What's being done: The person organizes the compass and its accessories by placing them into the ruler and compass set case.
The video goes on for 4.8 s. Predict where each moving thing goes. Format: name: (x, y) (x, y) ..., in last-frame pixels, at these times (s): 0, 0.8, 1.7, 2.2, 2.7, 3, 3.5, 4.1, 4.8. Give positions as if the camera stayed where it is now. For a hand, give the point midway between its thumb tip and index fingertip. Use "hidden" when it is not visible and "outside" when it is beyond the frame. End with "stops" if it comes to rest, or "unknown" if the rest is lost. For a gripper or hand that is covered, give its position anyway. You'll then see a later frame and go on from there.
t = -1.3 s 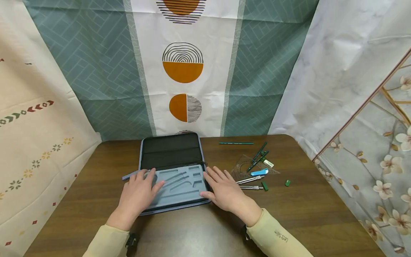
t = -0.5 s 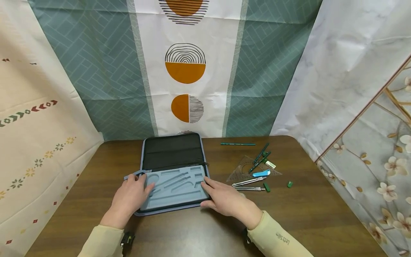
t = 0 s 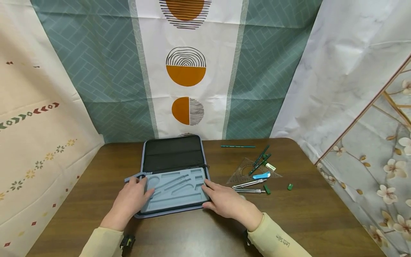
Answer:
blue zippered compass set case: (175, 173) (187, 173) (197, 172) (197, 172) (194, 171) (191, 172) stops
left hand: (147, 185) (161, 187) (171, 187) (170, 189) (168, 188) (165, 189) (165, 192) stops
right hand: (201, 196) (214, 196) (224, 194) (224, 195) (221, 196) stops

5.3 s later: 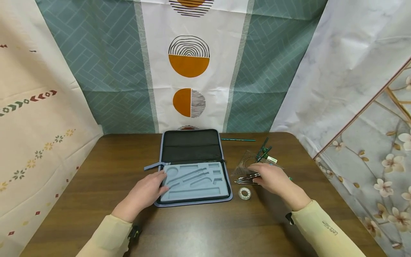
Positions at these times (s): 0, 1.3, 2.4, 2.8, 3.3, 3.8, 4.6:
small bright blue utility knife: hidden (265, 168) (265, 169) (261, 162) (242, 163) (227, 168) (208, 177)
right hand: (249, 175) (267, 170) (269, 169) (264, 163) (246, 164) (229, 168) (210, 175)

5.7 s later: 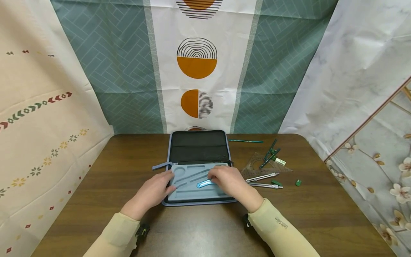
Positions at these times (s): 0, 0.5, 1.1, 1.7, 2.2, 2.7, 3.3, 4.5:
silver metal compass: (265, 186) (265, 186) (265, 186) (265, 186) (265, 186) (265, 186) (254, 192) (254, 191)
right hand: (208, 181) (207, 181) (207, 182) (209, 180) (235, 174) (255, 178) (267, 188) (268, 188)

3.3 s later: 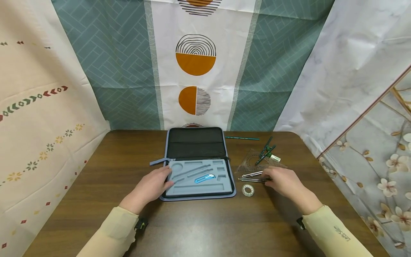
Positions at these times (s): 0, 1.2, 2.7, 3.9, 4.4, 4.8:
silver metal compass: (256, 181) (255, 181) (250, 174) (212, 168) (198, 170) (192, 172)
right hand: (263, 184) (263, 184) (259, 178) (222, 168) (206, 167) (200, 168)

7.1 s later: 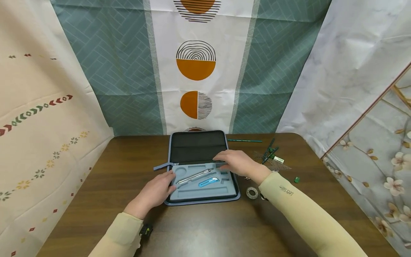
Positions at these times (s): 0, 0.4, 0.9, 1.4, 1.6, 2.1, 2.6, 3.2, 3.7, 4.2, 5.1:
silver metal compass: (264, 175) (264, 175) (264, 175) (261, 175) (260, 175) (261, 174) (259, 174) (259, 174) (259, 174) (259, 174) (258, 168)
right hand: (215, 166) (236, 164) (258, 170) (269, 174) (269, 174) (270, 175) (270, 175) (270, 176) (270, 175) (269, 174) (265, 169)

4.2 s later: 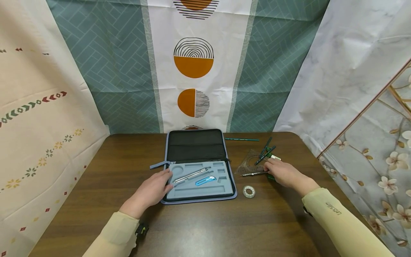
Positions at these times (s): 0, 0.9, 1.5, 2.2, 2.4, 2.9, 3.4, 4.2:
silver metal compass: (256, 173) (255, 169) (255, 169) (254, 169) (251, 169) (233, 167) (217, 170) (199, 176)
right hand: (266, 173) (262, 168) (261, 169) (262, 169) (259, 168) (241, 167) (225, 168) (206, 172)

